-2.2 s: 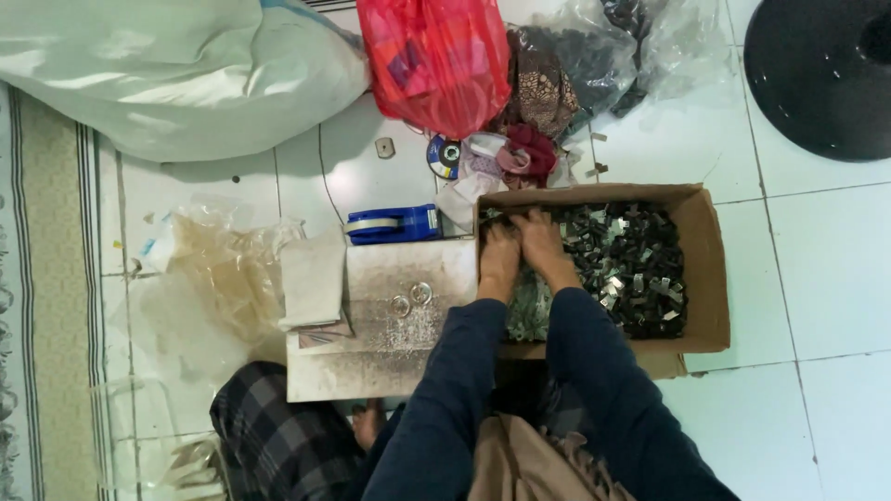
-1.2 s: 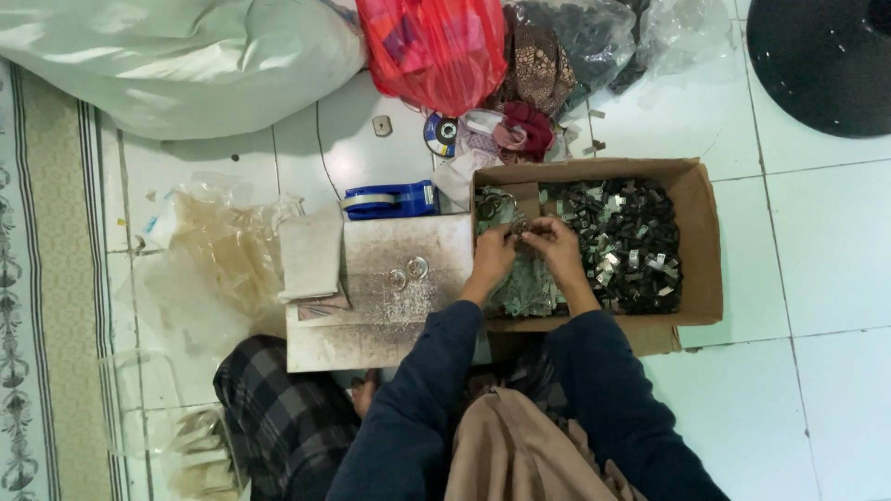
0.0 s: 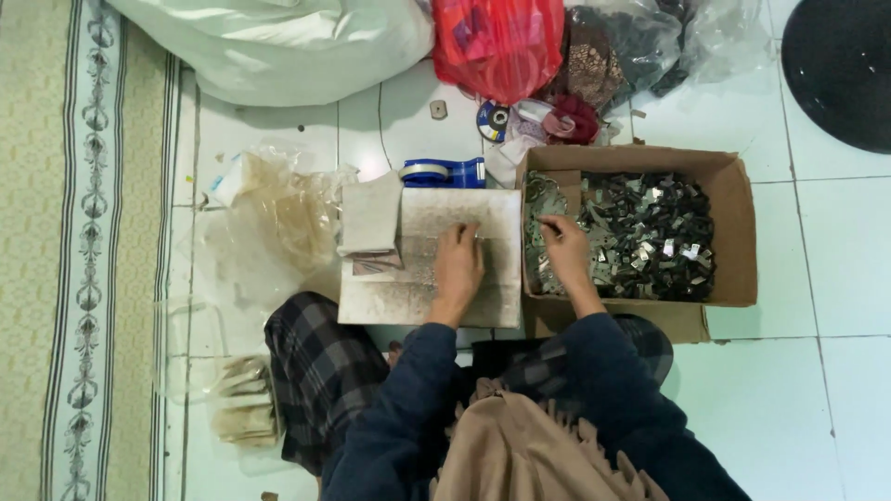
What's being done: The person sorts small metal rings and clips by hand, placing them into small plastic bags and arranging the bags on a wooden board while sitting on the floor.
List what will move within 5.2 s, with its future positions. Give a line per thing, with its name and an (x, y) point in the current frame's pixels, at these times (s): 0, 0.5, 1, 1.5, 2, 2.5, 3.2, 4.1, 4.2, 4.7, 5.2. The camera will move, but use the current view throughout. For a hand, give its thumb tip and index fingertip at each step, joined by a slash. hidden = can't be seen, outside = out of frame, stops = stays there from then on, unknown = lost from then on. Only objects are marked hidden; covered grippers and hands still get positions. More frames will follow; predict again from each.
silver metal ring: (467, 259) (442, 257) (442, 257) (442, 257) (442, 257) (442, 257) (442, 257) hidden hidden hidden hidden
silver metal ring: hidden hidden hidden hidden (502, 267) (488, 259) (470, 247) stops
silver metal ring: hidden hidden hidden hidden (554, 246) (509, 248) (447, 251) stops
silver metal ring: hidden hidden hidden hidden hidden hidden hidden (483, 251) (466, 248) (457, 248) (457, 248)
left hand: (476, 242)/(476, 225) (544, 206)/(534, 193) (540, 213)/(539, 216) (544, 256)/(543, 259) (504, 268)/(498, 264) (490, 229)/(494, 215) (541, 211)/(547, 194) (478, 250)/(477, 245) (461, 256)/(461, 250) (450, 249)/(447, 232) (546, 271)/(546, 254)
right hand: (546, 225)/(541, 216) (556, 190)/(553, 182) (546, 204)/(546, 193) (551, 251)/(552, 233) (563, 245)/(566, 238) (553, 222)/(550, 214) (565, 210)/(566, 196) (569, 209)/(568, 193) (568, 210)/(573, 201) (517, 240)/(518, 225) (566, 239)/(568, 226)

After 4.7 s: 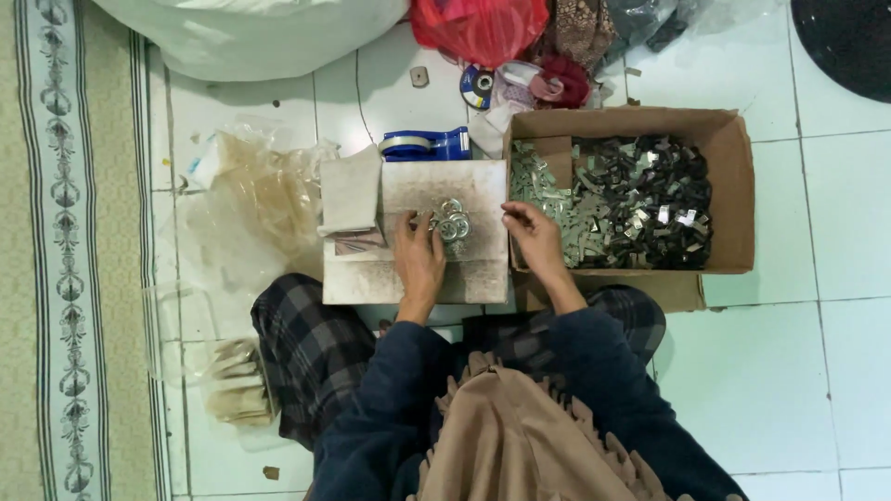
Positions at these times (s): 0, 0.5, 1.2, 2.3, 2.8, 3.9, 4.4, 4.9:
left hand: (435, 231)/(431, 214) (538, 248)/(538, 231) (553, 225)/(548, 202) (538, 197)/(545, 187) (534, 193)/(539, 184) (534, 186)/(537, 178) stops
right hand: (504, 219)/(504, 204) (557, 215)/(559, 202) (572, 218)/(577, 210) (552, 249)/(552, 246) (552, 193)/(553, 187) (544, 269)/(547, 261) (553, 231)/(554, 220) (558, 192)/(559, 185)

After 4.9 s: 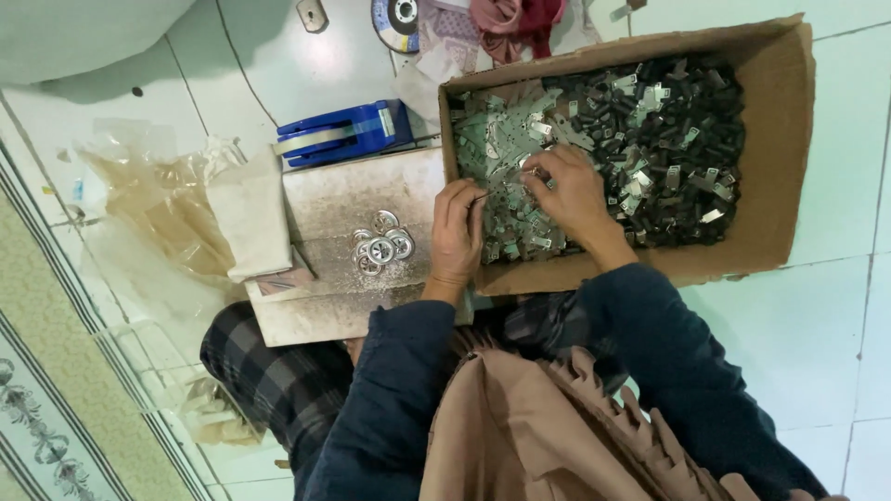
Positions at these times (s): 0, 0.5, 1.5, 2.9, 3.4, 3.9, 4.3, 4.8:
right hand: (524, 178)/(525, 168) (500, 188)/(488, 153) (489, 196)/(478, 172) (516, 227)/(512, 221) (488, 136)/(473, 113) (520, 220)/(510, 208) (544, 180)/(574, 133) (541, 234)/(540, 215)

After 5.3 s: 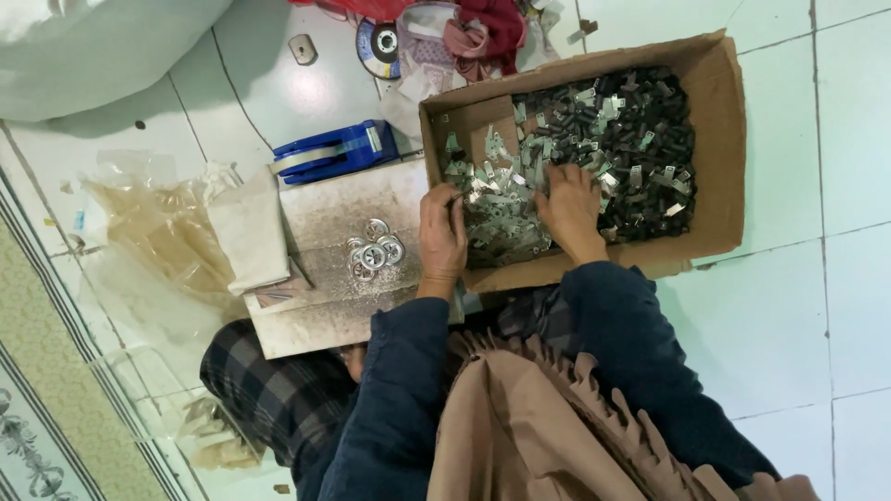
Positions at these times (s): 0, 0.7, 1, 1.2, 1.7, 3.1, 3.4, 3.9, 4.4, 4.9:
clear plastic bag: hidden hidden hidden hidden (107, 350) (273, 352) (265, 378) (324, 409) (312, 373) (319, 358)
silver metal ring: hidden (482, 254) (404, 309) (364, 313) (322, 332) hidden (322, 374) stops
left hand: (459, 199)/(459, 192) (464, 214)/(462, 207) (412, 292)/(410, 282) (376, 307)/(370, 292) (170, 352)/(157, 338) (300, 393)/(292, 394) (299, 415)/(297, 403) (321, 398)/(314, 392) (285, 372)/(275, 354) (298, 347)/(289, 334)
right hand: (534, 193)/(549, 171) (482, 248)/(485, 221) (422, 276)/(418, 255) (394, 279)/(391, 263) (351, 306)/(342, 296) (342, 335)/(338, 330) (343, 355)/(357, 356) (339, 386)/(349, 379) (357, 293)/(344, 277) (346, 311)/(355, 297)

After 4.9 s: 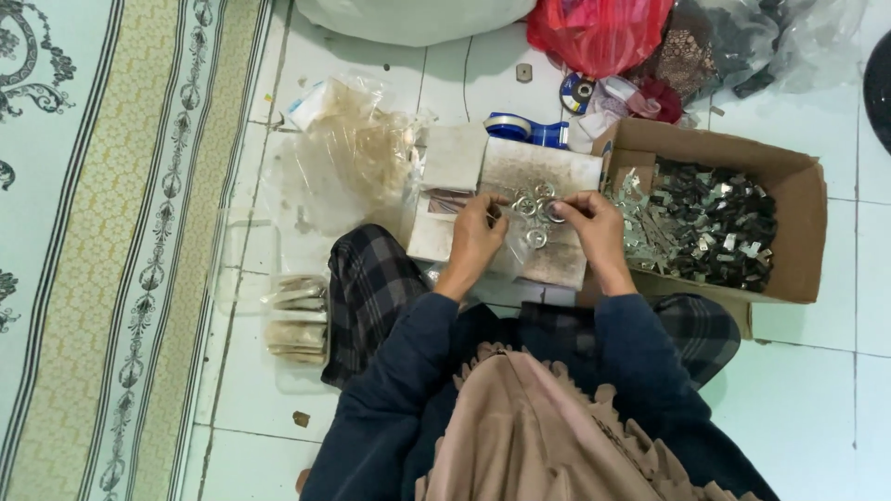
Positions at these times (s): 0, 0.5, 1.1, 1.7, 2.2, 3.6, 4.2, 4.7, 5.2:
clear plastic bag: (515, 234) (518, 233) (506, 229) (514, 229) (504, 229) (517, 205) (511, 203) (502, 185) (499, 189)
silver metal ring: (536, 238) (536, 238) (548, 225) (554, 213) hidden hidden hidden hidden hidden
left hand: (504, 218)/(506, 204) (505, 215)/(512, 196) (478, 218)/(498, 202) (490, 219)/(504, 195) (476, 225)/(489, 197) (492, 204)/(499, 163) (487, 199)/(495, 162) (469, 188)/(471, 152) (475, 188)/(483, 154)
right hand: (550, 208)/(560, 202) (544, 204)/(544, 195) (541, 229)/(550, 216) (556, 216)/(564, 208) (527, 207)/(522, 193) (537, 220)/(552, 207) (527, 210)/(534, 197) (533, 150)/(539, 133) (545, 199)/(556, 190)

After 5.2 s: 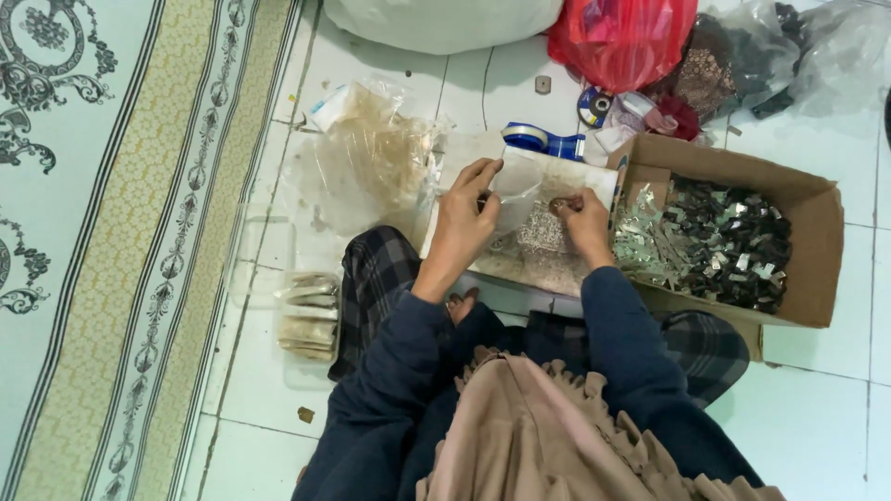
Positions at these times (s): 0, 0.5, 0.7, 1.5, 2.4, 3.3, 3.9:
clear plastic bag: (515, 195) (514, 195) (510, 199) (533, 215) (581, 215) (577, 233) (580, 226)
left hand: (491, 193)/(500, 159) (484, 186)/(492, 153) (483, 192)/(491, 158) (481, 238)/(485, 222) (526, 234)/(526, 224) (534, 247)/(529, 242) (540, 256)/(528, 235)
right hand: (558, 209)/(569, 200) (534, 181)/(546, 143) (490, 222)/(503, 186) (564, 198)/(557, 185) (616, 200)/(609, 198) (618, 216)/(611, 217) (614, 220)/(606, 210)

